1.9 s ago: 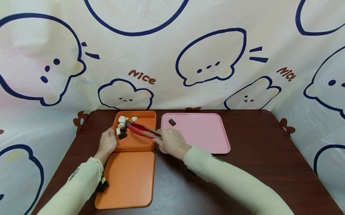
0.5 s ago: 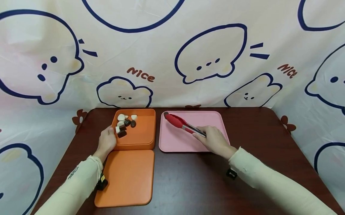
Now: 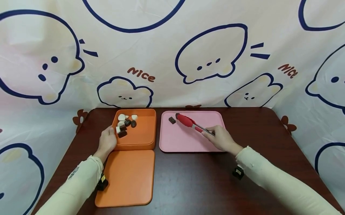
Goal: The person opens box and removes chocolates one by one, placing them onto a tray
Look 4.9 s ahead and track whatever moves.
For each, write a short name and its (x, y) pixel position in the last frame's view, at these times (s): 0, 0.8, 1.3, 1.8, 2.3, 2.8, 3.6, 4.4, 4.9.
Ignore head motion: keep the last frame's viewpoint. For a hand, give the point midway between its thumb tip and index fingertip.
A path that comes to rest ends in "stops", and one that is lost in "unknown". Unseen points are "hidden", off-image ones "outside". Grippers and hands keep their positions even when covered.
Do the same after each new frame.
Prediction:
red-tipped metal tongs: (194, 125) (196, 126) (198, 122) (192, 117) (175, 118) (157, 125) (146, 127) (144, 127) (142, 127)
right hand: (198, 134) (200, 134) (202, 129) (195, 126) (179, 125) (164, 130) (152, 134) (147, 134) (146, 134)

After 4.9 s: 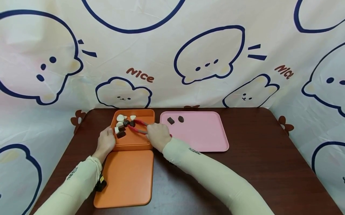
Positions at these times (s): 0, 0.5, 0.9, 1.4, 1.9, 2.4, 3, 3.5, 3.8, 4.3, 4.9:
red-tipped metal tongs: (141, 128) (142, 127) (142, 126) (147, 128) (157, 129) (171, 128) (188, 128) (200, 126) stops
oval dark chocolate: (132, 124) (132, 123) (129, 122) (134, 122) (142, 122) (156, 120) (172, 119) (186, 117) (189, 117) stops
right hand: (145, 135) (147, 135) (148, 133) (155, 135) (165, 136) (179, 136) (195, 136) (206, 135) (209, 134) stops

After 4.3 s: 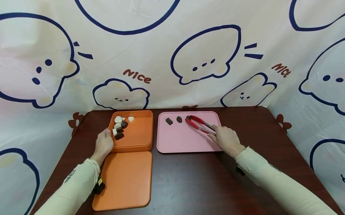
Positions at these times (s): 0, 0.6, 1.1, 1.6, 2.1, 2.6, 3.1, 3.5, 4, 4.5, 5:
red-tipped metal tongs: (201, 125) (200, 124) (195, 122) (179, 123) (166, 125) (157, 128) (148, 130) (138, 135) stops
right hand: (207, 134) (205, 132) (200, 131) (186, 132) (173, 133) (165, 134) (157, 136) (147, 140) (144, 141) (141, 140) (144, 140)

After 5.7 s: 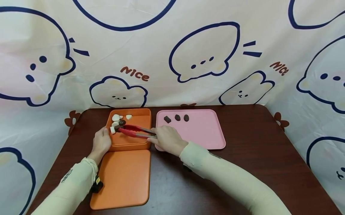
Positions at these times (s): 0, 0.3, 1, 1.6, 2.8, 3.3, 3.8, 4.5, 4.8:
red-tipped metal tongs: (137, 132) (143, 132) (161, 131) (178, 130) (208, 122) (210, 123) (209, 125) (209, 125) (206, 121)
oblong dark chocolate: (120, 129) (125, 127) (142, 125) (160, 122) (194, 113) (195, 115) (197, 118) stops
right hand: (146, 137) (152, 137) (170, 140) (184, 137) (214, 130) (216, 132) (215, 132) (214, 132) (212, 131)

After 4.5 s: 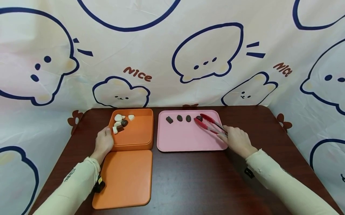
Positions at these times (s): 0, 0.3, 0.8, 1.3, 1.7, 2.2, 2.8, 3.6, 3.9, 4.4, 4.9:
red-tipped metal tongs: (211, 125) (209, 122) (197, 120) (185, 122) (175, 123) (159, 127) (144, 130) (136, 128) (134, 128) (135, 129) (138, 129)
right hand: (217, 133) (215, 132) (203, 129) (191, 129) (182, 132) (166, 135) (152, 136) (144, 134) stops

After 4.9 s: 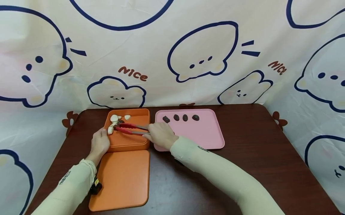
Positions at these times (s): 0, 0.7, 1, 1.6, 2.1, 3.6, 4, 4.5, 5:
red-tipped metal tongs: (134, 130) (138, 132) (141, 133) (152, 131) (167, 129) (217, 121) (219, 124) (211, 121) (190, 121)
square brown chocolate: (118, 127) (120, 127) (123, 129) (133, 125) (147, 121) (202, 112) (203, 118) stops
right hand: (141, 133) (148, 136) (151, 137) (161, 138) (174, 136) (223, 128) (226, 130) (217, 128) (195, 128)

